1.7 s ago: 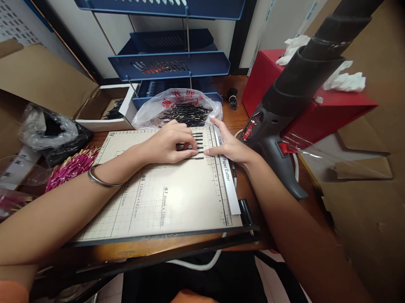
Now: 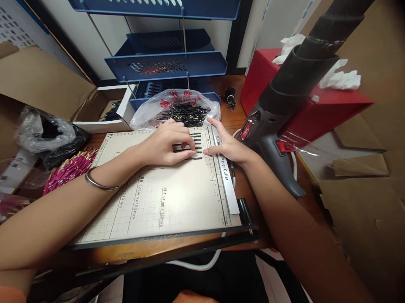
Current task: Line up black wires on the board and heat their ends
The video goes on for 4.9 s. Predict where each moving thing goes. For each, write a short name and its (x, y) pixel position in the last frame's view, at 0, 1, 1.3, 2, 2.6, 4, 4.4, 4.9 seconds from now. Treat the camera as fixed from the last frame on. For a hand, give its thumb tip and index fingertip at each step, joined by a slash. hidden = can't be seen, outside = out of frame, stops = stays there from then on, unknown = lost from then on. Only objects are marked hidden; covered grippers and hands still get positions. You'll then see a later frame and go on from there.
dark grey heat gun: (282, 101) (282, 101) (282, 101) (280, 101) (289, 95) hidden outside outside
row of short black wires: (194, 146) (195, 145) (194, 145) (185, 148) stops
left hand: (196, 153)/(192, 153) (195, 158)/(191, 160) (195, 152)/(190, 154) (186, 122)/(182, 129) (182, 120)/(180, 126) (171, 125)/(171, 130) (169, 125)/(166, 130) (171, 125)/(159, 135)
right hand: (203, 153)/(206, 117) (204, 152)/(204, 117) (203, 147)/(205, 118) (272, 160)/(280, 137) (303, 120)/(268, 120) unknown

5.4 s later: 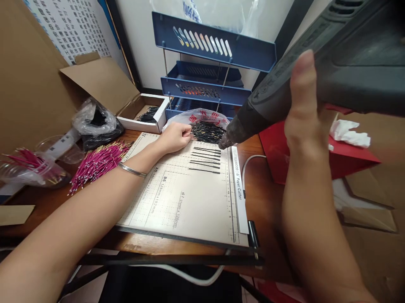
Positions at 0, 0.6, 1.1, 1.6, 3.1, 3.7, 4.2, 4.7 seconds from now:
dark grey heat gun: (329, 67) (327, 71) (329, 66) (327, 67) hidden (300, 74) (299, 73) (305, 78)
left hand: (191, 136)/(181, 138) (196, 133)/(180, 138) (190, 130)/(176, 133) (189, 135)/(181, 142) (194, 136)/(179, 141) (192, 137)/(178, 144) (193, 143)/(177, 148) (195, 142)/(184, 145)
right hand: (304, 67)/(317, 47) (290, 64)/(307, 46) (297, 63)/(311, 41) (314, 56)/(316, 33) unknown

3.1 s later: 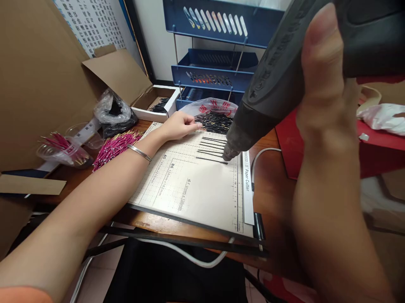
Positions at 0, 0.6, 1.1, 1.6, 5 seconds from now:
dark grey heat gun: hidden (323, 41) (322, 41) (331, 48) (337, 45)
left hand: (202, 126)/(187, 130) (200, 127)/(186, 134) (201, 133)/(185, 137) (203, 132)/(192, 135) (208, 154)/(212, 134)

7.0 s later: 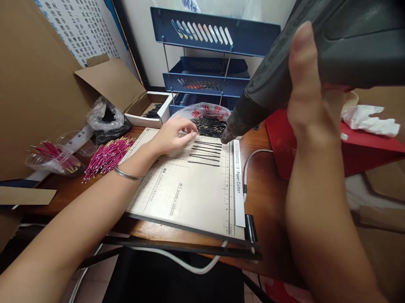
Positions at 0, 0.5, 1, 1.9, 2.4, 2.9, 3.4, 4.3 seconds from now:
dark grey heat gun: (323, 52) (315, 49) (316, 50) (316, 53) (313, 50) (328, 41) (337, 44) (328, 48)
left hand: (193, 133)/(194, 135) (201, 144)/(201, 129) (201, 144)/(200, 133) (201, 141)/(202, 128) (215, 170)/(208, 139) (215, 174)/(205, 144) (199, 164)/(196, 163) (211, 164)/(207, 144)
right hand: (299, 29)/(313, 14) (310, 19)/(315, 7) unknown

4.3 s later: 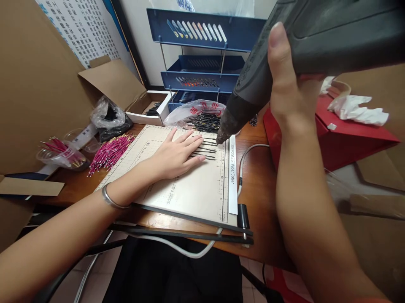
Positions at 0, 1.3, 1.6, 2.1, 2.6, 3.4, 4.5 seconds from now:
dark grey heat gun: (304, 42) (304, 44) (300, 44) (293, 46) (293, 49) (287, 52) (302, 41)
left hand: (206, 157)/(204, 140) (201, 151)/(203, 139) (196, 131)/(184, 141) (201, 133)/(199, 126) (200, 134)/(198, 132) (200, 140)/(199, 130) (185, 131)/(192, 135)
right hand: (269, 35)/(281, 19) (282, 30)/(296, 11) (271, 33)/(288, 17) (270, 35)/(282, 21) (262, 41)/(280, 26) (282, 21)/(289, 14) (290, 17)/outside

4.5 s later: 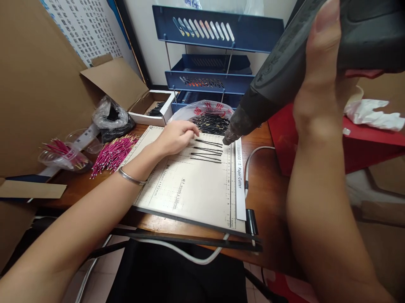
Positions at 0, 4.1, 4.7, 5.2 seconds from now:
dark grey heat gun: (323, 44) (305, 122) stops
left hand: (191, 133)/(197, 137) (313, 191)/(287, 180) (232, 152)/(229, 176) (201, 144)/(202, 140)

